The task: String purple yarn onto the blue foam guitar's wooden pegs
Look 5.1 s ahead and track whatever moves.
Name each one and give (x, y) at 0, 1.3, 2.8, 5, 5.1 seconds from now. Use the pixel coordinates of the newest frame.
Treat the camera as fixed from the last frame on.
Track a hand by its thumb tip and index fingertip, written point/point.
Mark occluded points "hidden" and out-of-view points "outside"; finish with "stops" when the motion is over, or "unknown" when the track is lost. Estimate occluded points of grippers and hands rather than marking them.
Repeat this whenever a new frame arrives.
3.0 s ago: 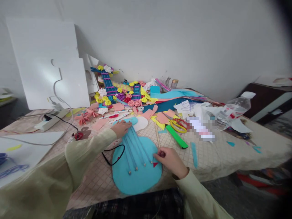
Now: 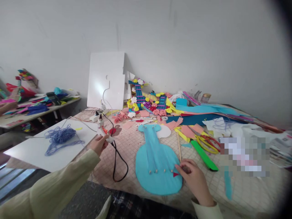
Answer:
white hot glue gun: (104, 131) (112, 129) (100, 124) (112, 128) (112, 128)
left hand: (108, 133)/(107, 140) (114, 137)/(108, 136) (103, 127)/(102, 132) unknown

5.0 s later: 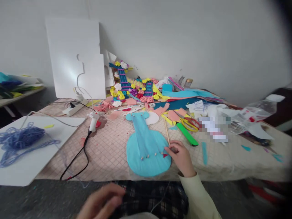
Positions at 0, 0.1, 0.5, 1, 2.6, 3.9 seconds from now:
blue foam guitar with wooden pegs: (146, 145) (146, 144) (145, 144) (144, 131) (138, 131) (137, 131)
purple yarn strand: (152, 139) (152, 138) (152, 138) (150, 132) (144, 129) (143, 129)
right hand: (166, 147)/(168, 150) (166, 147)/(168, 149) (168, 151)/(171, 155) (154, 155)/(157, 162) (148, 148)/(149, 153) (146, 149)/(149, 154)

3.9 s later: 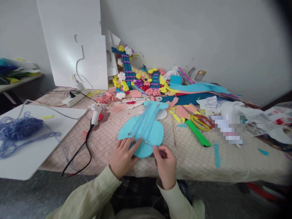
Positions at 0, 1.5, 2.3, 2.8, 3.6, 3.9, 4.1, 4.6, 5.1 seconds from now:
purple yarn strand: (151, 126) (151, 127) (151, 128) (151, 128) (156, 139) (157, 134) (157, 130) (152, 129) (152, 130)
left hand: (137, 153)/(142, 141) (135, 154)/(140, 142) (135, 153)/(140, 142) (146, 157)/(150, 146) (140, 157)/(148, 146) (139, 157)/(149, 145) (140, 159)/(149, 146) (145, 165)/(151, 145) (143, 164)/(151, 146)
right hand: (155, 148)/(156, 154) (154, 149)/(155, 154) (154, 148)/(155, 155) (154, 148)/(155, 155) (167, 131)/(167, 133) (170, 119)/(173, 120) (168, 111)/(171, 112) (162, 104)/(164, 104) (162, 106)/(163, 106)

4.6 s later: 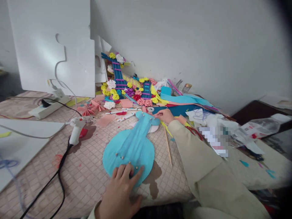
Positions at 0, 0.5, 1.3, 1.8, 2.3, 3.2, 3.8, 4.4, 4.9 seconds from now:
blue foam guitar with wooden pegs: (133, 148) (132, 149) (133, 147) (129, 136) (132, 133) (132, 131) (136, 130) (143, 130) (145, 134)
purple yarn strand: (144, 144) (144, 144) (142, 144) (136, 138) (139, 136) (137, 135) (139, 136) (143, 133) (143, 137)
left hand: (138, 196)/(145, 168) (136, 195)/(144, 169) (133, 184)/(138, 170) (113, 166)/(116, 156) (138, 153)/(139, 147) (164, 146)/(167, 139) (173, 151)/(172, 151) (162, 149)/(162, 148) (163, 152)/(160, 149)
right hand: (155, 116)/(156, 116) (154, 118)/(155, 117) (157, 126)/(157, 124) (160, 134)/(161, 133) (166, 140)/(164, 142) (171, 145)/(167, 143) (173, 146)/(168, 144) (177, 153)/(170, 150) (176, 165)/(168, 161)

